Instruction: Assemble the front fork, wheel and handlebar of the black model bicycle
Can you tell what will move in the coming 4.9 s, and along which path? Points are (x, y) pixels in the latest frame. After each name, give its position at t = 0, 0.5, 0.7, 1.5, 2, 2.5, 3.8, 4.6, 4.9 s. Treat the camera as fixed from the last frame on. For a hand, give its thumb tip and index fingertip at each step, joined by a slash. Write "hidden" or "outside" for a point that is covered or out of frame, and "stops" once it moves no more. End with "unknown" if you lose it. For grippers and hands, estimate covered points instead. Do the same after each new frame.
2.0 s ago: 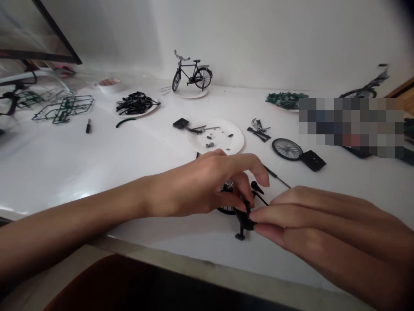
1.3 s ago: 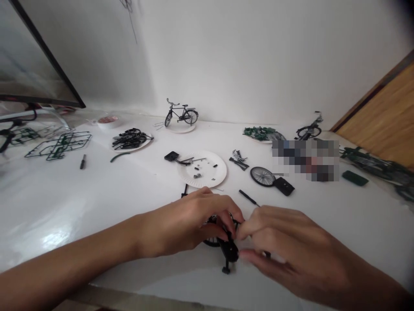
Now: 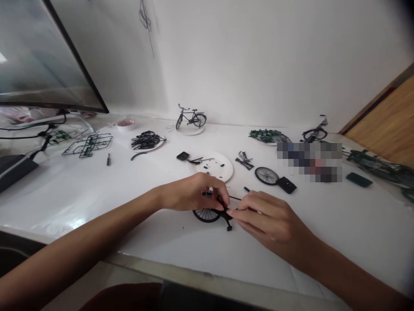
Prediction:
small black-handled screwdriver: (247, 190) (247, 190) (250, 192) (237, 195) (236, 194) (231, 195) (228, 198) (227, 199) (226, 201)
left hand: (224, 210)/(230, 206) (225, 209)/(227, 211) (222, 207)/(227, 211) (224, 208)/(227, 213) (223, 208)/(227, 213) (221, 208)/(231, 211) (220, 216)/(227, 211) (221, 216)/(223, 214) (219, 223)/(224, 214)
right hand: (242, 215)/(232, 219) (255, 196)/(247, 190) (255, 194)/(249, 189) (240, 199)/(235, 178) (240, 196)/(235, 173) (239, 199)/(232, 176) (237, 189)/(231, 184) (236, 193)/(232, 186) (237, 193)/(231, 191)

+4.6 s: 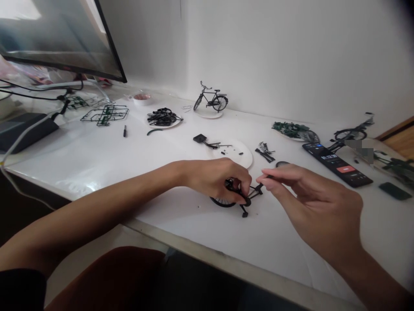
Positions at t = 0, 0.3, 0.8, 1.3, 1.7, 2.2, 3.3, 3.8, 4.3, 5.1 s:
right hand: (265, 182)/(265, 174) (267, 182)/(262, 178) (266, 182)/(259, 174) (266, 180)/(260, 172) (263, 181)/(257, 171) (259, 182)/(254, 173) (265, 176)/(254, 177) stops

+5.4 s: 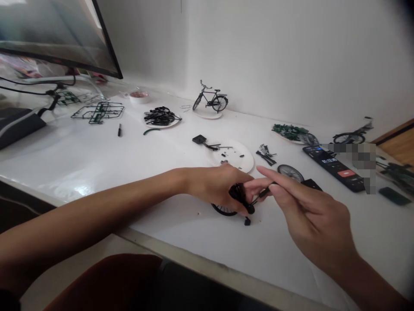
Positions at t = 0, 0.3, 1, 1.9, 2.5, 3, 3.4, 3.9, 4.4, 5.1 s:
black model bicycle frame with rear wheel: (240, 197) (241, 197) (241, 196) (242, 198) (278, 170) (276, 163) (276, 165) (275, 167) (281, 170) (282, 175)
small black-handled screwdriver: (263, 193) (263, 194) (264, 193) (274, 187) (309, 189) hidden hidden hidden hidden hidden
left hand: (251, 217)/(252, 205) (249, 217)/(250, 206) (249, 217)/(254, 205) (251, 216)/(256, 203) (276, 184)/(278, 165) (270, 167)/(267, 149) (258, 174)/(260, 156) (266, 183)/(263, 155) (266, 172)/(265, 164) (266, 184)/(263, 185)
right hand: (272, 187)/(259, 165) (272, 182)/(263, 171) (272, 188)/(260, 169) (271, 185)/(273, 185) (294, 168)/(281, 160) (277, 173)/(275, 166) (279, 173)/(279, 170) (272, 180)/(272, 178) (282, 177)/(272, 179) (287, 176)/(269, 175)

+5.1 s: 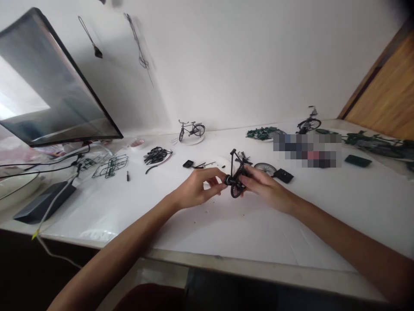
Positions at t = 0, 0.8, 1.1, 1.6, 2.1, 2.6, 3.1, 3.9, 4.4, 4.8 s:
black model bicycle frame with rear wheel: (237, 176) (243, 178) (248, 180) (234, 177) (219, 164) (217, 161) (215, 162) (213, 159) stops
small black-handled screwdriver: hidden hidden hidden hidden (250, 182) (247, 169) (239, 175) (235, 178) (229, 178) (230, 177)
left hand: (226, 186)/(227, 187) (227, 183)/(227, 181) (228, 177)/(227, 172) (225, 174)/(232, 177) (215, 167)/(214, 166) (220, 167)/(221, 168) (221, 167)/(222, 166) (219, 165)/(220, 165) (217, 164)/(216, 162) (222, 165)/(215, 161)
right hand: (239, 176)/(233, 179) (247, 175)/(246, 171) (256, 175)/(251, 169) (249, 177)/(239, 167) (253, 182)/(248, 185) (252, 170)/(252, 166) (243, 180)/(237, 177) (240, 184)/(232, 179) (236, 184)/(231, 181) (240, 185)/(239, 192)

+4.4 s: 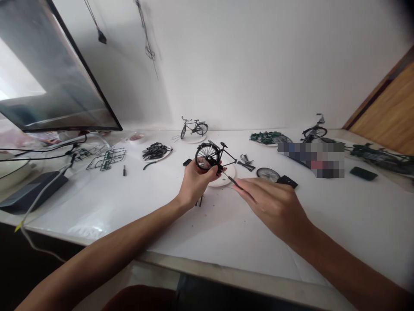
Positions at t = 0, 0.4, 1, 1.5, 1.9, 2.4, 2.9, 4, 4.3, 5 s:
black model bicycle frame with rear wheel: (214, 159) (218, 159) (219, 157) (223, 158) (224, 158) (224, 158) (217, 151) (238, 175) (236, 179) (224, 167)
small black-handled screwdriver: (234, 181) (234, 181) (230, 177) (230, 176) (231, 176) (230, 175) (247, 171) hidden hidden (256, 183)
left hand: (220, 166)/(220, 163) (225, 167)/(219, 162) (225, 166)/(218, 162) (227, 169)/(221, 163) (228, 170)/(222, 164) (228, 171)/(221, 166) (217, 165)/(207, 154) (227, 178)/(225, 168) (228, 183)/(229, 168) (216, 169)/(221, 164)
right hand: (240, 188)/(235, 185) (243, 190)/(241, 196) (234, 173)/(226, 188) (236, 183)/(232, 191) (235, 175)/(228, 187) (230, 180)/(230, 187) (247, 176)/(245, 182) (240, 170)/(234, 168) (240, 171)/(235, 177) (258, 183)/(253, 183)

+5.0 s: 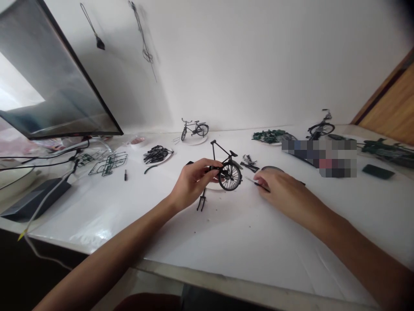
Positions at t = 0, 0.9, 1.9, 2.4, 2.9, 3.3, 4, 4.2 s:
black model bicycle frame with rear wheel: (226, 169) (230, 177) (231, 177) (230, 178) (233, 180) (232, 177) (229, 168) (231, 173)
small black-handled screwdriver: (260, 185) (253, 177) (246, 181) (245, 181) (237, 188) (249, 188) (235, 178) (234, 180)
left hand: (218, 172)/(223, 167) (223, 181)/(230, 175) (224, 182)/(230, 176) (225, 182)/(230, 176) (228, 189)/(231, 185) (227, 185)/(232, 180) (223, 179)/(229, 178) (224, 179)/(229, 179)
right hand: (263, 185)/(257, 185) (255, 181)/(253, 178) (252, 183)/(250, 183) (250, 186)/(248, 184) (242, 191)/(241, 195) (243, 189)/(246, 186) (238, 180)/(242, 188) (243, 187)/(239, 193)

